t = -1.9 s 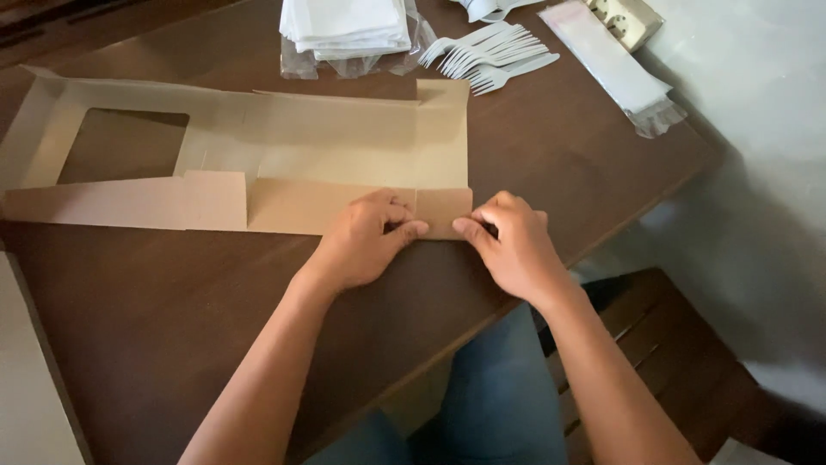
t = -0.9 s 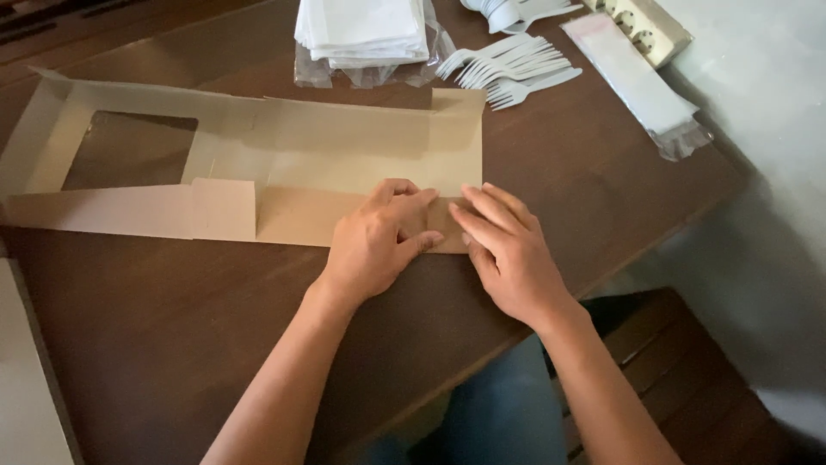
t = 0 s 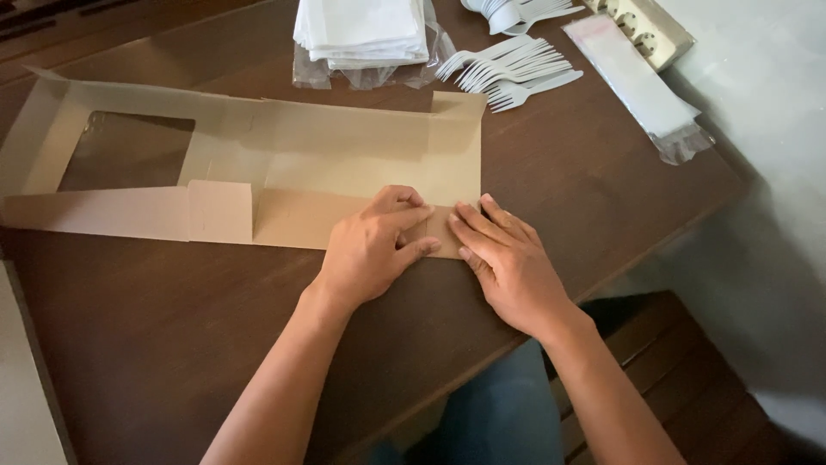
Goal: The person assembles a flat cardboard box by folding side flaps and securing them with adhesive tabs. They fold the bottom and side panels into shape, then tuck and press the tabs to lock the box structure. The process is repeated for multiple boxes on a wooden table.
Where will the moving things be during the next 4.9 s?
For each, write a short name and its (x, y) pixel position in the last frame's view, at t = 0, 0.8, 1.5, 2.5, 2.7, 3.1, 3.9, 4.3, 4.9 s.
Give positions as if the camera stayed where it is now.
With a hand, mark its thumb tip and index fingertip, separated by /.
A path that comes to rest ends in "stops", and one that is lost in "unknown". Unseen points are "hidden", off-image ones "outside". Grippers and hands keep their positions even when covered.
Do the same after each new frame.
brown cardboard box with window: (259, 168) (259, 169) (257, 167) (259, 163) (259, 164) (264, 163) (272, 165) stops
left hand: (434, 244)/(428, 215) (433, 247)/(423, 213) (426, 247)/(427, 231) (426, 243)/(424, 232) (426, 240)/(425, 231) (427, 241)/(425, 234) (447, 277)/(472, 265) (456, 269)/(476, 248) (414, 271)/(447, 258)
right hand: (460, 251)/(449, 225) (457, 253)/(446, 233) (445, 248)/(450, 224) (431, 256)/(451, 217) (449, 256)/(466, 219) (481, 257)/(506, 218) (521, 250)/(483, 242) (514, 255)/(477, 243) (512, 252)/(474, 241)

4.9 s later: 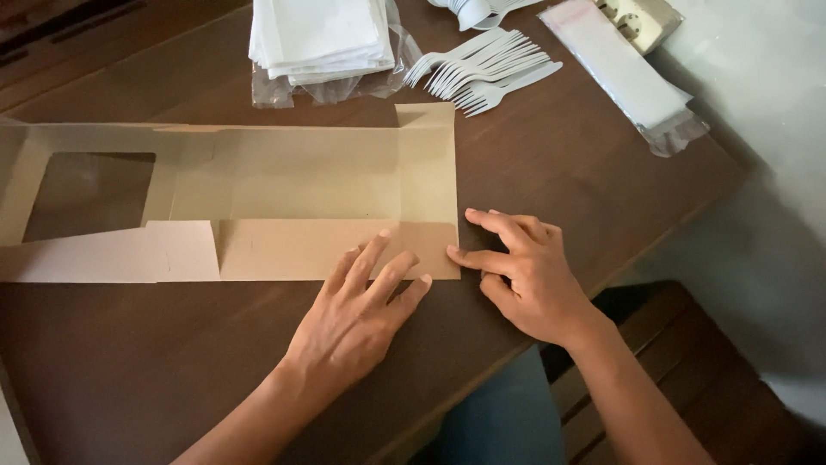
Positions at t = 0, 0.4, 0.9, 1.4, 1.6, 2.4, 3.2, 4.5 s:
brown cardboard box with window: (226, 196) (226, 197) (222, 199) (221, 199) (220, 198) (225, 198) (226, 200) (250, 290)
left hand: (387, 297)/(420, 281) (367, 294)/(408, 276) (377, 294)/(400, 277) (375, 288)/(400, 273) (376, 290)/(395, 275) (377, 291)/(399, 275) (426, 337)/(426, 277) (312, 397)/(292, 369)
right hand: (491, 267)/(450, 258) (490, 268)/(451, 256) (485, 272)/(451, 261) (433, 304)/(409, 294) (433, 300)/(415, 296) (492, 295)/(463, 289) (496, 292)/(466, 272) (429, 358)/(391, 307)

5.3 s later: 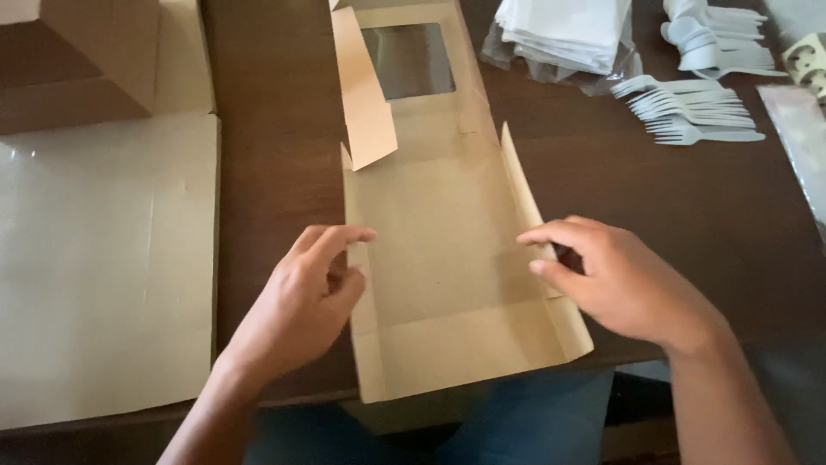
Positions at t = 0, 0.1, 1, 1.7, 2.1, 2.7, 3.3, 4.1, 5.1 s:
brown cardboard box with window: (436, 181) (433, 180) (430, 180) (434, 180) (435, 185) (435, 184) (436, 180) (437, 179) (385, 163)
left hand: (348, 277)/(371, 242) (327, 276)/(347, 237) (321, 306)/(336, 279) (356, 424)/(350, 317) (369, 405)/(345, 317) (366, 360)/(343, 310) (355, 333)/(314, 259) (357, 325)/(314, 267) (485, 266)/(465, 295)
right hand: (534, 263)/(519, 245) (553, 257)/(532, 237) (575, 250)/(553, 231) (567, 311)/(553, 279) (555, 380)/(551, 293) (560, 338)/(552, 298) (541, 332)/(546, 263) (534, 320)/(546, 252) (482, 293)/(496, 220)

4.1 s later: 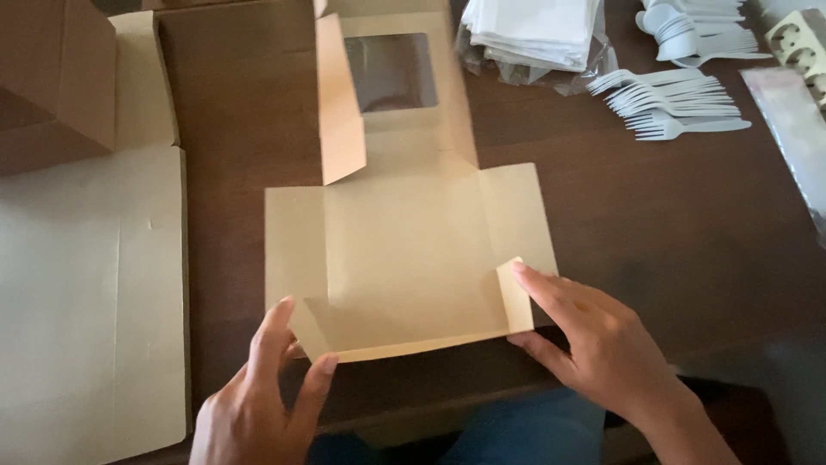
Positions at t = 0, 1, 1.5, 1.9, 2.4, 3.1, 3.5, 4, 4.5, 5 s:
brown cardboard box with window: (405, 201) (347, 192) (346, 194) (343, 189) stops
left hand: (332, 360)/(285, 301) (457, 293)/(438, 324) (446, 276)/(432, 297) (440, 272)/(426, 308) (433, 268)/(419, 299) (429, 271)/(416, 301) (428, 270)/(421, 300) (429, 269)/(422, 300) (433, 269)/(418, 296) (402, 276)/(421, 280)
right hand: (515, 340)/(522, 270) (461, 315)/(467, 242) (500, 270)/(506, 228) (483, 274)/(481, 220) (462, 274)/(450, 232) (449, 273)/(437, 241) (446, 271)/(438, 243) (442, 271)/(433, 245) (436, 271)/(441, 289) (437, 269)/(445, 287)

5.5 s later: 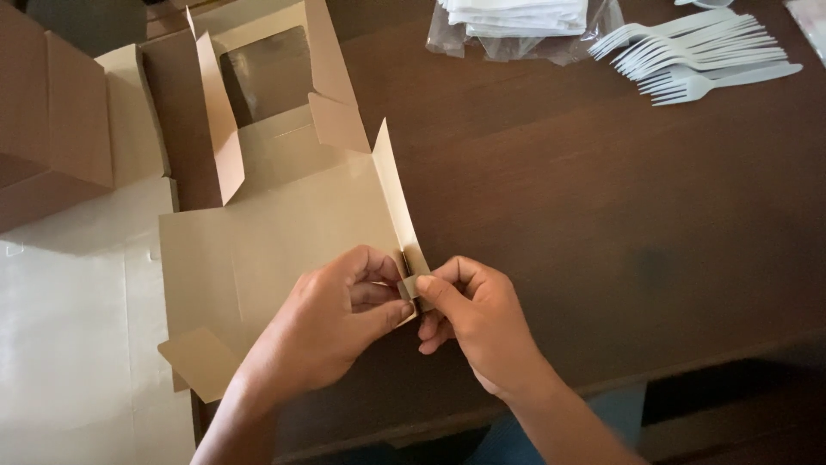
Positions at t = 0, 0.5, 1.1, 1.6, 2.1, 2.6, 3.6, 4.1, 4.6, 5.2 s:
brown cardboard box with window: (305, 200) (300, 199) (291, 201) (283, 202) (285, 206) (288, 207) (270, 215) stops
left hand: (404, 307)/(400, 291) (401, 305)/(399, 294) (412, 289)/(393, 304) (300, 309)/(321, 265) (204, 353)/(220, 345) (239, 354)/(233, 396) (269, 356)/(258, 393) (290, 351)/(292, 389) (300, 349)/(297, 391) (303, 345)/(295, 391)
right hand: (418, 282)/(423, 299) (424, 277)/(423, 297) (402, 286)/(415, 306) (412, 274)/(454, 290) (461, 241)/(482, 242) (475, 239)/(498, 233) (308, 382)/(333, 368) (331, 334)/(354, 359) (335, 332)/(365, 360) (333, 333)/(366, 359)

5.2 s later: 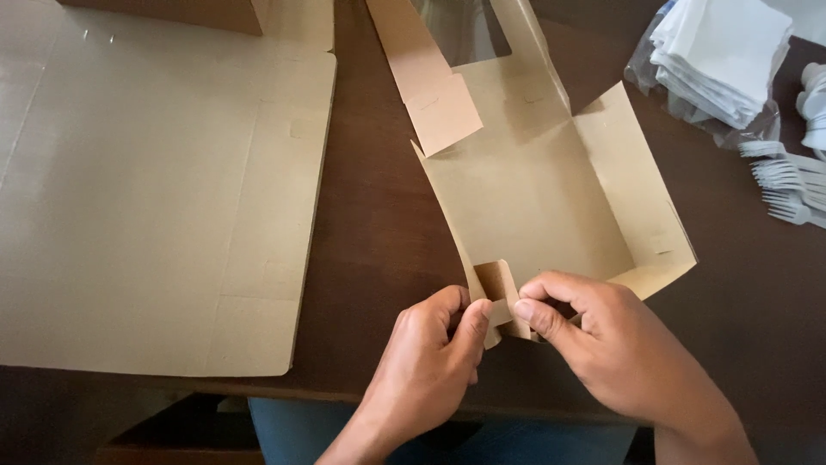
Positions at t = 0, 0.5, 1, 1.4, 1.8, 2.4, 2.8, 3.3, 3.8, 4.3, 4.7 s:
brown cardboard box with window: (508, 158) (520, 158) (526, 157) (528, 157) (530, 154) (537, 151) (548, 152) (559, 159) (561, 162) stops
left hand: (487, 302)/(466, 345) (491, 298)/(476, 343) (506, 295)/(497, 332) (506, 295)/(494, 333) (512, 294)/(503, 331) (477, 340)/(545, 299) (484, 327)/(533, 312) (486, 327)/(534, 319) (476, 317)/(531, 315) (460, 313)/(520, 322) (489, 299)/(541, 304)
right hand: (516, 302)/(537, 338) (518, 299)/(542, 335) (543, 289)/(529, 314) (526, 308)/(515, 323) (529, 312)/(534, 329) (523, 312)/(535, 318) (528, 311)/(554, 308) (544, 319)/(555, 316) (545, 318)/(549, 321) (540, 309)/(508, 317) (541, 314)/(547, 320)

